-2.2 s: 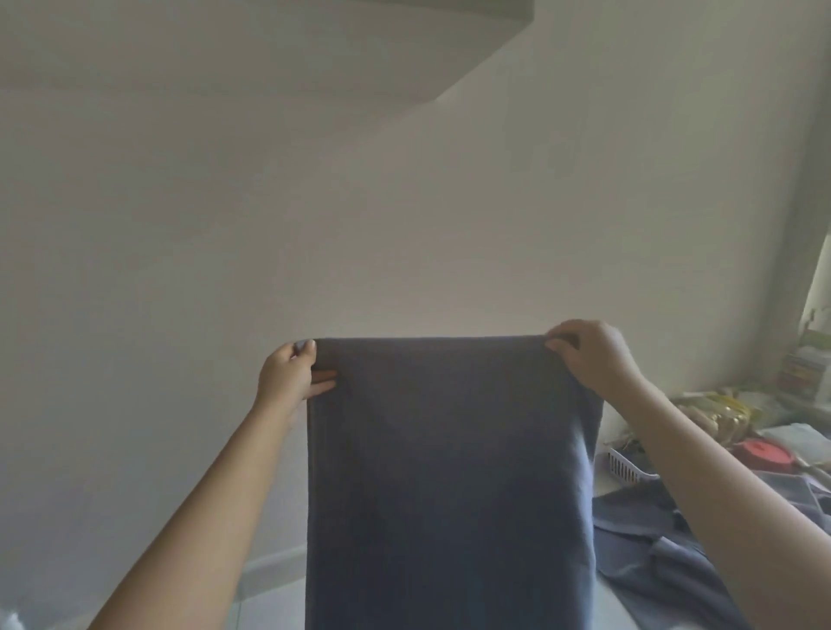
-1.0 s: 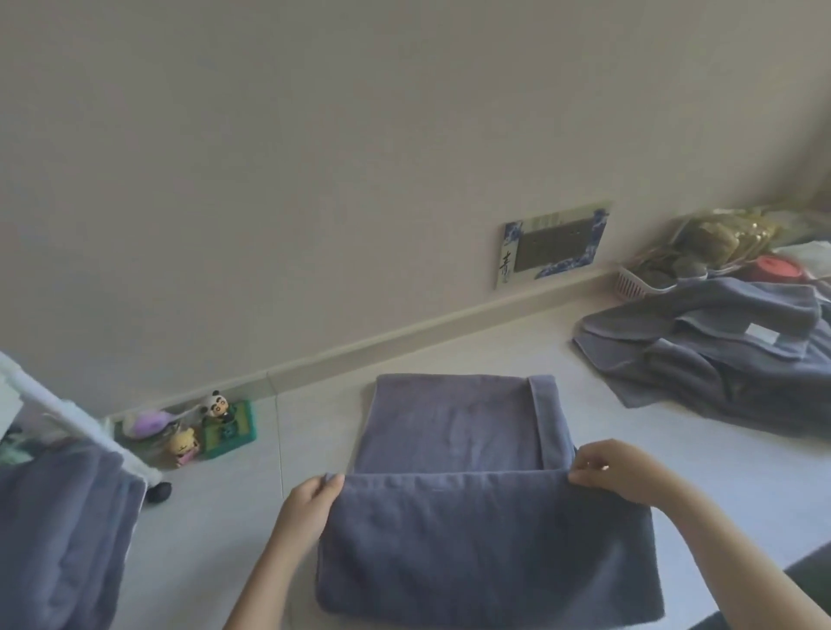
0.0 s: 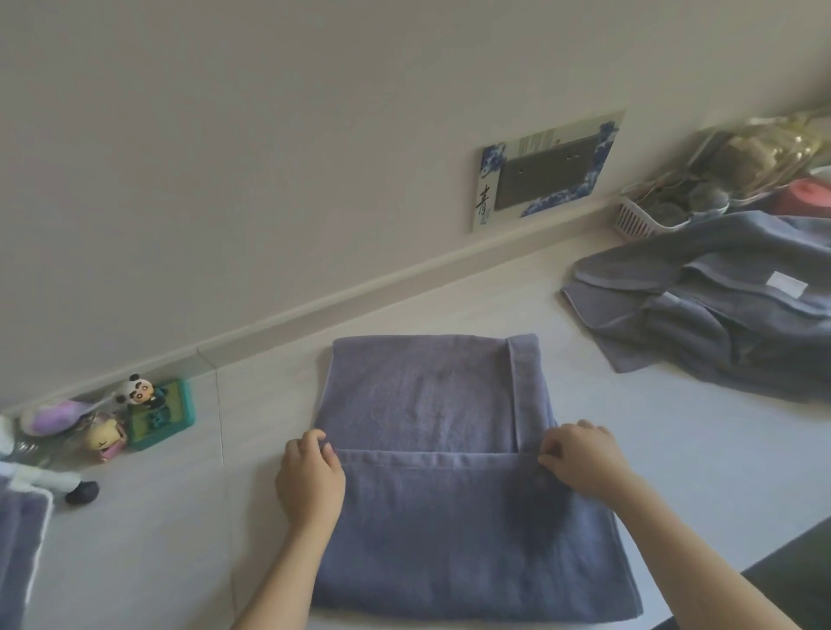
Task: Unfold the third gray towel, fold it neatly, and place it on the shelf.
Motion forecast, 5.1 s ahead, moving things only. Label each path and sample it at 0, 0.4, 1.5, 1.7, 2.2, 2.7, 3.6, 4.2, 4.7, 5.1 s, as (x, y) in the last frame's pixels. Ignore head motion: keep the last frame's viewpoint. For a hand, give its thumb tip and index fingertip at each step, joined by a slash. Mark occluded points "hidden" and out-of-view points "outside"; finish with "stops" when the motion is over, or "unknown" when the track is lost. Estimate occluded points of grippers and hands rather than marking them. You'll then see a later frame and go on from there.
gray towel: (454, 478) (452, 470) (450, 452) (451, 455) (445, 460) (446, 465) (448, 477) (442, 482) (448, 487) (452, 489)
left hand: (324, 452)/(323, 446) (391, 397)/(383, 388) (418, 363)/(393, 341) (418, 363)/(395, 341) (511, 459)/(489, 449) (501, 462)/(492, 455) (471, 524)/(447, 467) (467, 525)/(445, 470) (483, 581)/(461, 523) (374, 577)/(357, 532)
right hand: (538, 447)/(538, 446) (511, 367)/(524, 346) (535, 339)/(552, 358) (541, 348)/(557, 362) (504, 412)/(511, 427) (539, 471)/(568, 466) (542, 539)/(550, 497) (592, 576)/(600, 596) (517, 587)/(522, 525) (513, 599)/(515, 537)

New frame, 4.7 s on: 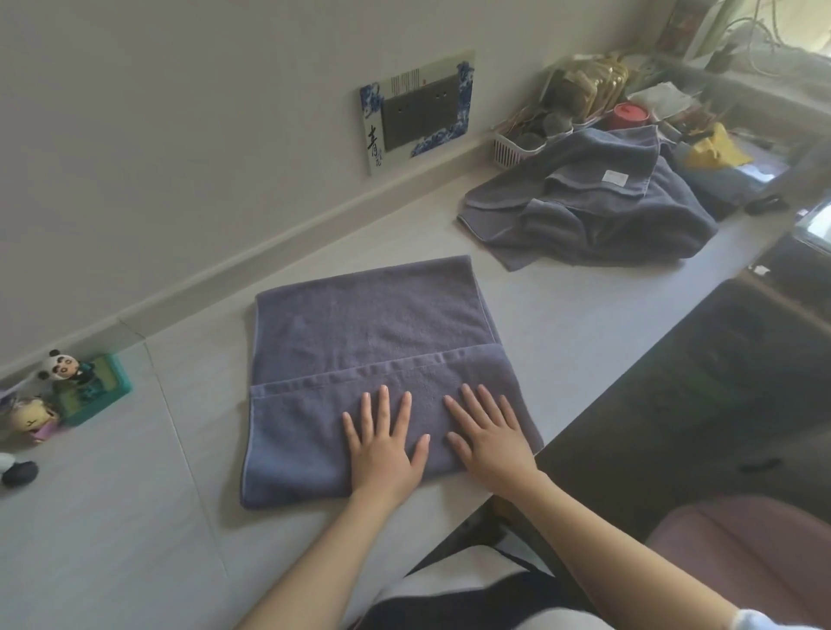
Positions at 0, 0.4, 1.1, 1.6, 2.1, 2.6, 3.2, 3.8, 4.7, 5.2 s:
gray towel: (383, 377) (386, 377) (377, 377) (370, 389) (369, 375) (372, 374) (371, 368) (425, 345) (453, 340) (443, 346)
left hand: (424, 442)/(402, 410) (332, 461)/(313, 441) (352, 469)/(349, 461) (319, 379)/(295, 404) (317, 330)/(306, 335) (300, 367)/(282, 353) (273, 374)/(266, 386) (399, 294)/(360, 286) (422, 324)/(406, 314) (442, 334)/(408, 324)
right hand: (447, 428)/(447, 389) (445, 437)/(444, 401) (416, 451)/(427, 442) (398, 358)/(419, 364) (382, 327)/(389, 307) (399, 335)/(404, 308) (350, 362)/(356, 342) (456, 298)/(442, 299) (478, 328)/(475, 302) (486, 324)/(476, 297)

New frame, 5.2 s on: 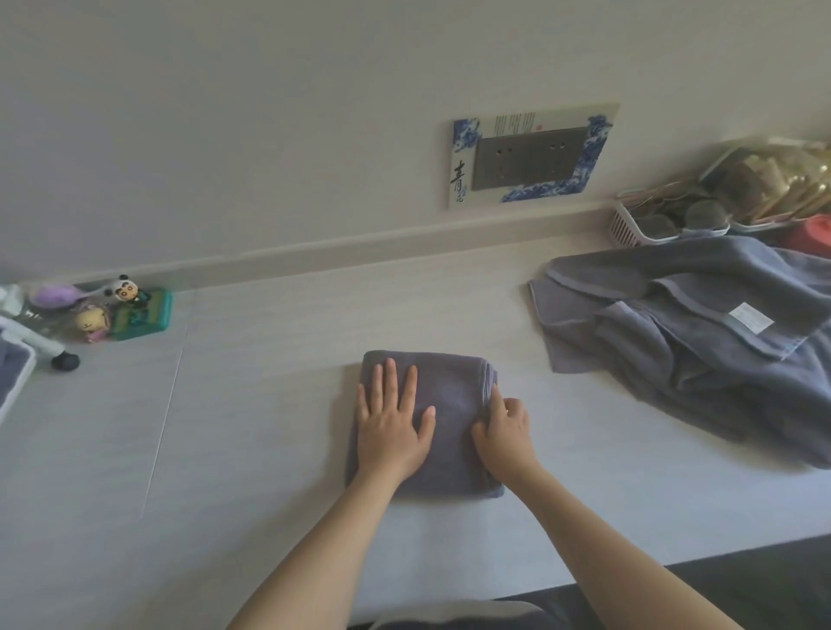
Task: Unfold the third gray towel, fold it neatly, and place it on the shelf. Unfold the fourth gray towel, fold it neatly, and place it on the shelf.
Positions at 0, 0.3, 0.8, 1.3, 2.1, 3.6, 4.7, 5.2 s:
gray towel: (428, 423) (424, 431) (259, 430) (23, 388) outside outside hidden hidden
left hand: (430, 412)/(408, 380) (377, 419)/(348, 407) (188, 447)/(212, 450) outside outside outside (479, 340)/(494, 335) (627, 315)/(636, 309)
right hand: (484, 423)/(493, 386) (452, 432)/(482, 429) (268, 424)/(286, 422) (28, 364)/(31, 343) outside outside (547, 343)/(536, 330) (729, 350)/(732, 337)

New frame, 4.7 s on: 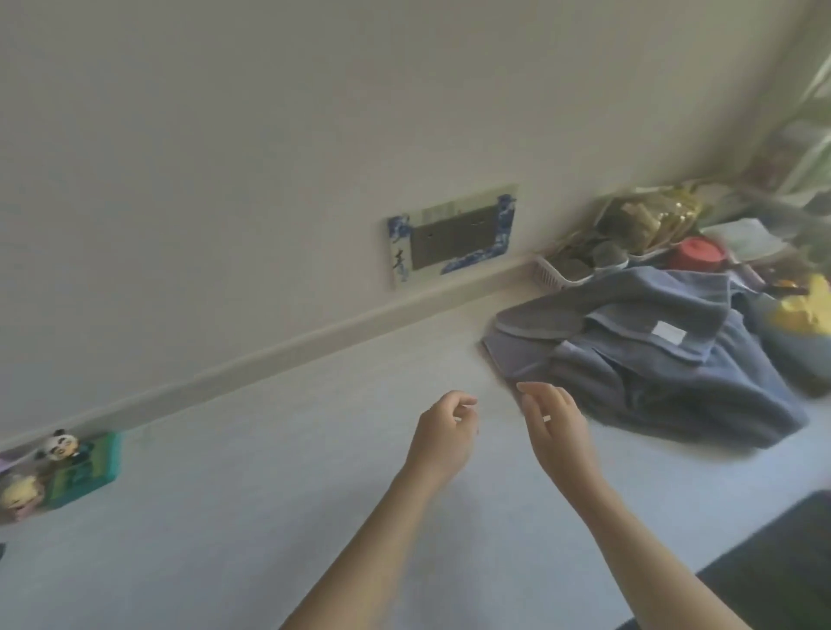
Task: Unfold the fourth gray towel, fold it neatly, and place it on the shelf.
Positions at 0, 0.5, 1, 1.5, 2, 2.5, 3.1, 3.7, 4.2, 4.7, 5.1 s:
gray towel with white label: (649, 351) (649, 351) (649, 351) (669, 334) (541, 423) (402, 500) (419, 505) (366, 492) (347, 494) (357, 542) (363, 539)
left hand: (469, 410)/(481, 402) (585, 354)/(591, 347) (634, 322)/(630, 319) (574, 328)/(559, 316) (332, 462)/(331, 437) outside/(144, 606) (252, 504)/(255, 469) (237, 473)/(226, 444) (275, 470)/(256, 444) (324, 502)/(313, 467) (376, 488)/(366, 454)
right hand: (529, 398)/(516, 387) (674, 366)/(672, 354) (695, 342)/(680, 328) (626, 371)/(614, 346) (457, 459)/(449, 445) (298, 548)/(305, 541) (315, 507)/(322, 486) (335, 449)/(356, 455) (392, 505)/(420, 531) (390, 573)/(419, 510) (448, 494)/(462, 463)

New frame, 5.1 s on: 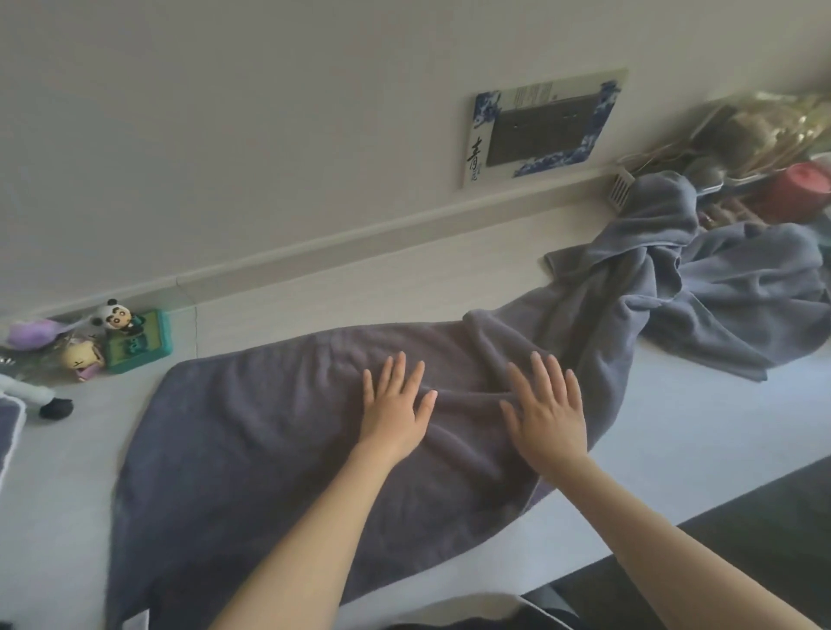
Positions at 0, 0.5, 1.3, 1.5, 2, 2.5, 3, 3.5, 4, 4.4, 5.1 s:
gray towel with white label: (403, 435) (474, 400) (575, 344) (591, 337) (638, 309) (629, 356) (639, 362) (697, 342) (798, 324) (618, 360) (407, 453)
left hand: (430, 389)/(417, 356) (492, 335)/(455, 316) (647, 249)/(628, 229) (637, 256)/(619, 246) (631, 173)/(636, 180) (596, 277)/(590, 281) (686, 260)/(676, 248) (750, 210)/(727, 215) outside (620, 183)/(615, 193) (173, 374)/(188, 375)
right hand: (504, 400)/(515, 374) (603, 386)/(611, 383) (673, 259)/(681, 255) (654, 246)/(657, 258) (818, 240)/(819, 227) (812, 368)/(800, 362) (758, 320)/(756, 314) outside outside (767, 229)/(761, 246) (208, 499)/(226, 508)

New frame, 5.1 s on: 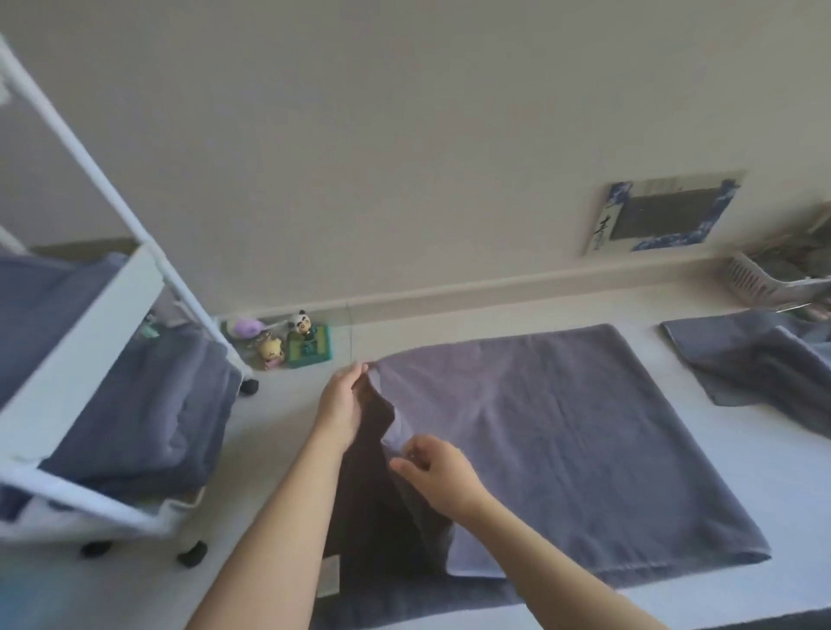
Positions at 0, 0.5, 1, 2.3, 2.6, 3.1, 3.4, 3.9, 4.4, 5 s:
gray towel with white label: (552, 455) (537, 457) (577, 442) (534, 432) (565, 450) (562, 454) (559, 453) (556, 420) (552, 428) (546, 440)
left hand: (362, 363)/(373, 365) (396, 439)/(385, 413) (518, 436)/(500, 435) (512, 483)/(490, 484) (531, 455)/(526, 453) (549, 584)/(535, 579) (488, 531)/(473, 486) (473, 461)/(448, 429) (454, 456)/(438, 462) (452, 513)/(438, 535)
right hand: (392, 456)/(404, 467) (437, 503)/(439, 503) (582, 502)/(578, 512) (625, 460)/(629, 466) (726, 464)/(707, 471) (703, 577)/(706, 596) (667, 563)/(687, 529) (652, 496)/(681, 466) (636, 517)/(675, 493) (675, 524)/(686, 544)

